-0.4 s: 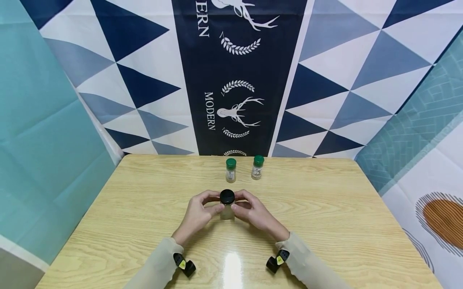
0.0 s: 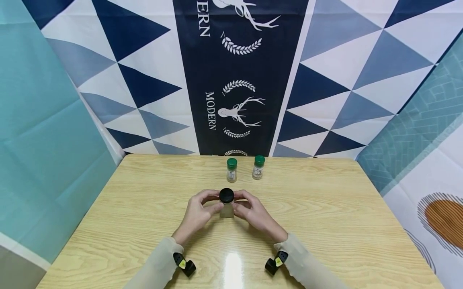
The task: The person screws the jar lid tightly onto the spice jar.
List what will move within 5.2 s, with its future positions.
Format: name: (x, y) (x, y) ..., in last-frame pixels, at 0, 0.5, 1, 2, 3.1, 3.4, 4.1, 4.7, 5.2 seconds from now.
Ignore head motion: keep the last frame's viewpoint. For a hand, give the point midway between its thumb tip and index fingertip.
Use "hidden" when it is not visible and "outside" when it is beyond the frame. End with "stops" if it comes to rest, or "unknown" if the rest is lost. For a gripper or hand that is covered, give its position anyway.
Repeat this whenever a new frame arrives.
glass spice jar with black lid: (226, 203) (226, 203) (224, 202) (221, 200) (219, 198) (219, 196) (217, 195) (214, 193) (213, 193)
left hand: (230, 199) (229, 199) (227, 198) (224, 196) (221, 194) (221, 194) (220, 190) (218, 189) (216, 188)
right hand: (237, 200) (239, 199) (237, 198) (233, 195) (231, 194) (231, 193) (229, 191) (225, 194) (225, 196)

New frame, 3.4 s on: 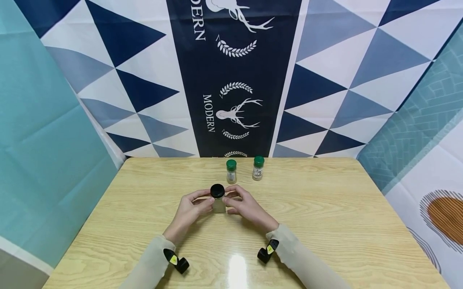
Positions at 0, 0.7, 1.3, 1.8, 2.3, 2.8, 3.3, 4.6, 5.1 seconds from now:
glass spice jar with black lid: (218, 198) (217, 197) (214, 195) (213, 194) (211, 193) (210, 191) (209, 190) (207, 188) (207, 187)
left hand: (221, 195) (220, 192) (217, 191) (216, 189) (215, 189) (213, 186) (212, 185) (210, 183) (209, 182)
right hand: (230, 195) (228, 193) (225, 196) (225, 197) (224, 196) (222, 195) (221, 194) (219, 192) (218, 191)

